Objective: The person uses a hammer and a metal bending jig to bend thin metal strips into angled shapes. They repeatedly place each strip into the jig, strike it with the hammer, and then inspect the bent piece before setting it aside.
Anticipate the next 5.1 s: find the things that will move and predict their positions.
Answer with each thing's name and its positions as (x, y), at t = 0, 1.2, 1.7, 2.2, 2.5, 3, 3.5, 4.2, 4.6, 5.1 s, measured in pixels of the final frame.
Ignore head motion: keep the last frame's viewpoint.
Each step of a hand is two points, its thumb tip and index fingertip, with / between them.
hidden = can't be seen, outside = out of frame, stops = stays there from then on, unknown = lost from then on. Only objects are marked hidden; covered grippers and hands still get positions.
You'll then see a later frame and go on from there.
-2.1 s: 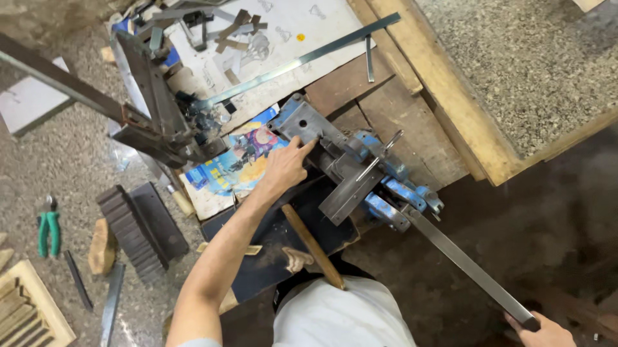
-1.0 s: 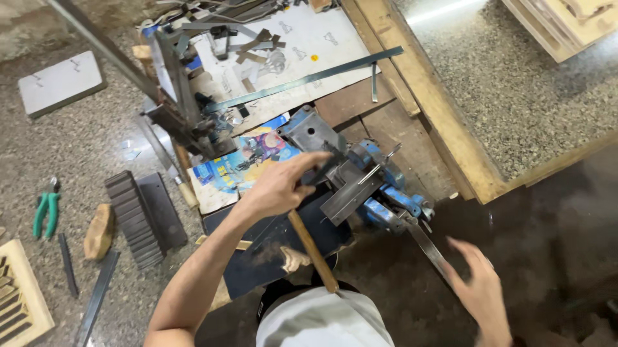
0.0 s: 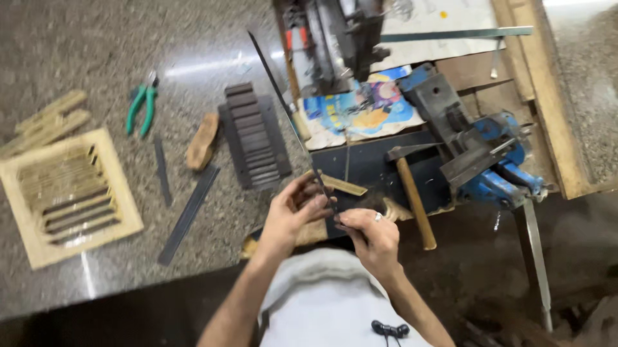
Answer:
wooden-handled hammer: (412, 193) (412, 193) (412, 193) (412, 193) (412, 193) (412, 193) (412, 193) (416, 187) (494, 267) (569, 308)
long thin metal strip: (294, 130) (270, 142) (267, 141) (266, 155) (272, 170) (263, 184) (292, 239) (323, 225) (448, 233) (510, 225)
wooden template slat with angled ends: (338, 184) (321, 176) (326, 179) (330, 187) (324, 187) (372, 170) stops
left hand: (321, 201)/(320, 176) (339, 191)/(326, 166) (345, 191)/(333, 170) (348, 198)/(341, 182) (339, 196)/(336, 186) (315, 200)/(314, 197) (318, 253)/(308, 237) (327, 227)/(329, 227) (453, 235)/(452, 235) (517, 228)/(507, 232)
right hand: (343, 223)/(346, 221) (355, 197)/(348, 191) (358, 218)/(361, 189) (362, 219)/(366, 194) (360, 216)/(358, 195) (377, 200)/(379, 182) (350, 237)/(348, 233) (407, 183)/(420, 171) (490, 256)/(483, 244) (543, 294)/(550, 283)

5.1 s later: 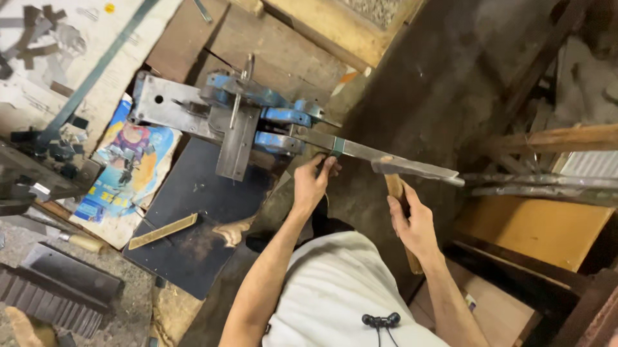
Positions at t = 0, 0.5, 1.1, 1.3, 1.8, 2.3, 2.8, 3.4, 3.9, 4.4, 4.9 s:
wooden-handled hammer: (401, 207) (387, 194) (381, 192) (377, 187) (381, 191) (387, 218) (286, 219) (242, 196) stops
long thin metal strip: (330, 157) (340, 152) (341, 149) (340, 150) (341, 151) (319, 162) (186, 289) outside (94, 346) (99, 324) (103, 339)
wooden template slat with angled ends: (163, 231) (163, 231) (163, 231) (163, 231) (163, 231) (163, 231) (163, 231) (163, 231) (163, 231) (178, 222) (185, 271)
left hand: (334, 157)/(336, 162) (339, 154)/(339, 158) (338, 155)/(338, 160) (339, 156)/(337, 159) (336, 159)/(336, 166) (319, 169)/(323, 163) (197, 281)/(205, 280) outside outside/(101, 341) (124, 329)/(122, 300) (114, 335)/(107, 312)
right hand: (389, 201)/(394, 182) (377, 194)/(386, 176) (362, 184)/(367, 167) (360, 183)/(365, 165) (365, 192)/(372, 174) (377, 215)/(383, 187) (260, 225)/(249, 195) (172, 336)/(149, 329) (149, 346)/outside (197, 228)/(186, 212) (190, 268)/(200, 243)

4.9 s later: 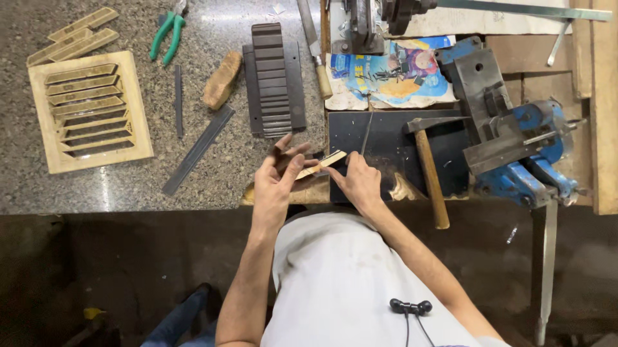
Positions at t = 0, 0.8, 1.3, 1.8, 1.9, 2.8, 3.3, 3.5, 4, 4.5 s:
long thin metal strip: (278, 149) (260, 161) (271, 115) (268, 102) (268, 102) (291, 109) (302, 99) (301, 98) (292, 102) (321, 83)
wooden template slat with angled ends: (319, 166) (326, 146) (312, 148) (318, 144) (318, 144) (329, 138) (336, 142) (338, 142) (349, 144) (329, 142)
left hand: (299, 157)/(293, 134) (284, 169)/(278, 147) (328, 171)/(324, 142) (333, 167)/(330, 140) (334, 166)/(331, 140) (341, 165)/(338, 139) (348, 166)/(345, 137) (352, 165)/(348, 137) (333, 158)/(334, 142) (315, 173)/(313, 164)
right hand: (327, 168)/(350, 161) (338, 156)/(341, 136) (347, 174)/(339, 161) (345, 199)/(346, 162) (345, 201)/(347, 166) (365, 189)/(366, 177) (368, 192)/(365, 179) (370, 192)/(367, 178) (374, 164)/(369, 158) (327, 149)/(326, 144)

